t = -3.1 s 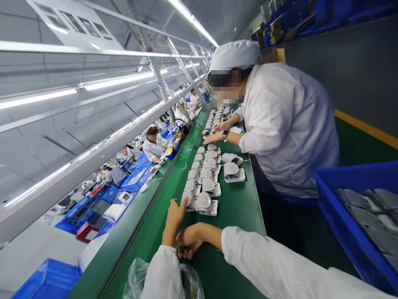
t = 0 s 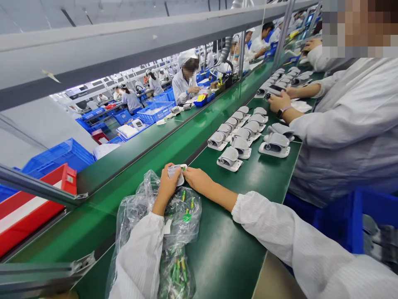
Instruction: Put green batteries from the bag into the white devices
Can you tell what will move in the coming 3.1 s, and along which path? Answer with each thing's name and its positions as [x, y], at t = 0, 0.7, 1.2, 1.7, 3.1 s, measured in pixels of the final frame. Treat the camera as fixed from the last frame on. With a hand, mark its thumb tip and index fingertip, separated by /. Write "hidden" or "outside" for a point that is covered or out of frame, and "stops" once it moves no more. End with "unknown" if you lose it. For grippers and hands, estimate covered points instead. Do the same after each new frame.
right hand: [186, 176]/[183, 177] [186, 171]/[184, 169] [184, 175]/[180, 169] [185, 177]/[182, 178] [192, 168]/[184, 165]

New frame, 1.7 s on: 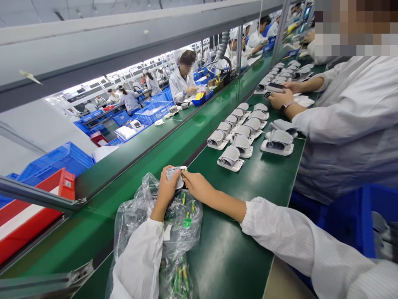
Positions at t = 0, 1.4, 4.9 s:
left hand: [178, 170]/[175, 168] [187, 179]/[170, 163] [188, 176]/[188, 176]
right hand: [184, 179]/[181, 180] [191, 170]/[183, 167] outside

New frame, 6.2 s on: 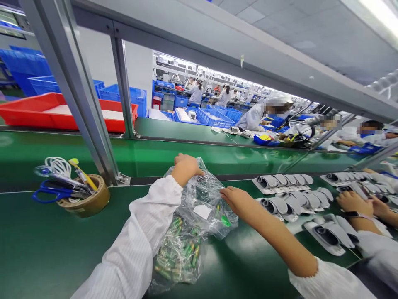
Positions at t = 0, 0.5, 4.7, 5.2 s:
white device with gray cuff: [269, 208] [269, 208] hidden [207, 166]
clear plastic bag of batteries: [190, 220] [190, 220] [214, 211] [214, 211]
left hand: [205, 175]/[194, 166] [201, 183]/[201, 178] unknown
right hand: [224, 195]/[223, 200] [226, 201]/[217, 199] [211, 191]/[215, 192] [226, 174]/[219, 179]

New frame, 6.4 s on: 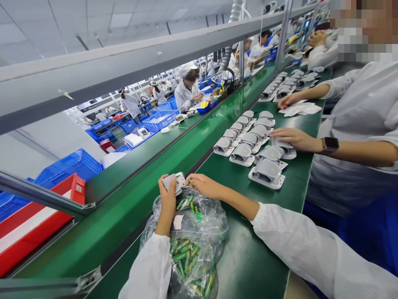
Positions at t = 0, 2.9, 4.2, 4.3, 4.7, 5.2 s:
left hand: [174, 177]/[168, 175] [184, 179]/[177, 175] [179, 177]/[174, 175] stops
right hand: [190, 181]/[186, 186] [190, 183]/[187, 182] [192, 175]/[189, 171] [190, 175]/[188, 173] [188, 181]/[185, 180] [187, 188]/[185, 187]

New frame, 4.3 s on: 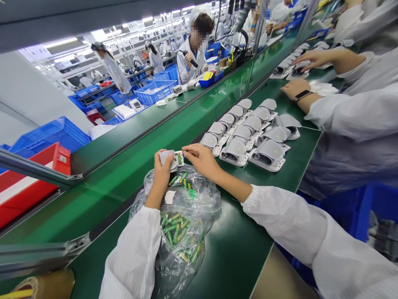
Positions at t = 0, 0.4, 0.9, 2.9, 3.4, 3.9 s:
handful of green batteries: hidden hidden hidden hidden [184, 183] [171, 162]
left hand: [172, 153]/[166, 152] [172, 154]/[166, 152] [172, 155]/[167, 153] [176, 188]/[172, 177] [186, 184]/[183, 188] [175, 165]/[170, 170]
right hand: [184, 152]/[181, 150] [181, 157]/[178, 156] [179, 166]/[177, 164] unknown

